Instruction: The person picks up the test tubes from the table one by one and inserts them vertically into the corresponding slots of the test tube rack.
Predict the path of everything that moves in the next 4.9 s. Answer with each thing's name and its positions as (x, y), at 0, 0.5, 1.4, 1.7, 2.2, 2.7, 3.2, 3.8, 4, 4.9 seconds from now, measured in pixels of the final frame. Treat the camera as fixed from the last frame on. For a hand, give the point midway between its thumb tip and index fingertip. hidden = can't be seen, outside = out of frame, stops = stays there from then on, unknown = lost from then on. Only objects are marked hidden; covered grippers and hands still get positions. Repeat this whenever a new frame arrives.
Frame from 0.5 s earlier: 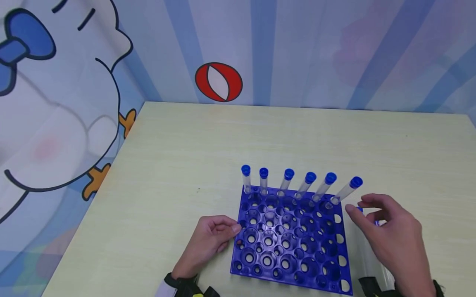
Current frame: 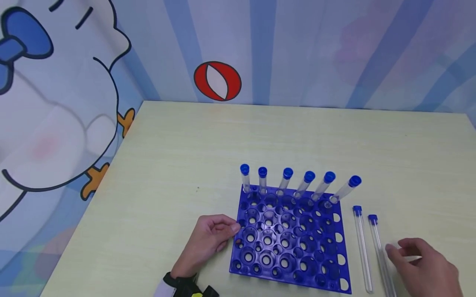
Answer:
clear test tube with blue cap: (382, 257) (382, 252) (389, 251) (390, 249) (403, 242) (409, 241) (389, 231) (347, 213) (321, 207) (258, 197)
right hand: (380, 238) (371, 248) (378, 247) (377, 244) (384, 241) (387, 236) (372, 226) (334, 210) (311, 207) (255, 193)

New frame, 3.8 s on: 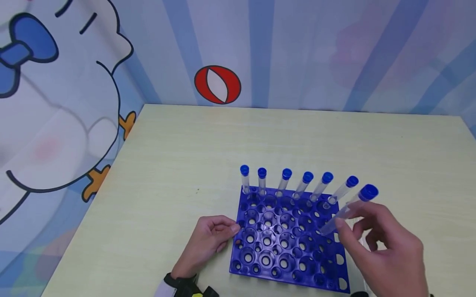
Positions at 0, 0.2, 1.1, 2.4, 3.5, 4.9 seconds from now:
clear test tube with blue cap: (344, 213) (319, 207) (257, 197) (244, 199) stops
right hand: (332, 210) (309, 206) (255, 194) (241, 195) (250, 205) (356, 238)

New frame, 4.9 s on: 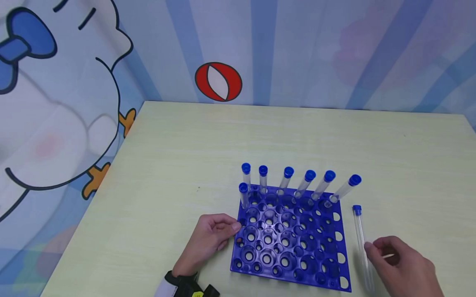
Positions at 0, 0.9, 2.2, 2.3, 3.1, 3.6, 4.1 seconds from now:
clear test tube with blue cap: (362, 247) (363, 247) (391, 230) (391, 232) (374, 218) (345, 211) (318, 204)
right hand: (358, 237) (349, 230) (375, 226) (375, 227) (358, 214) (332, 208) (309, 202)

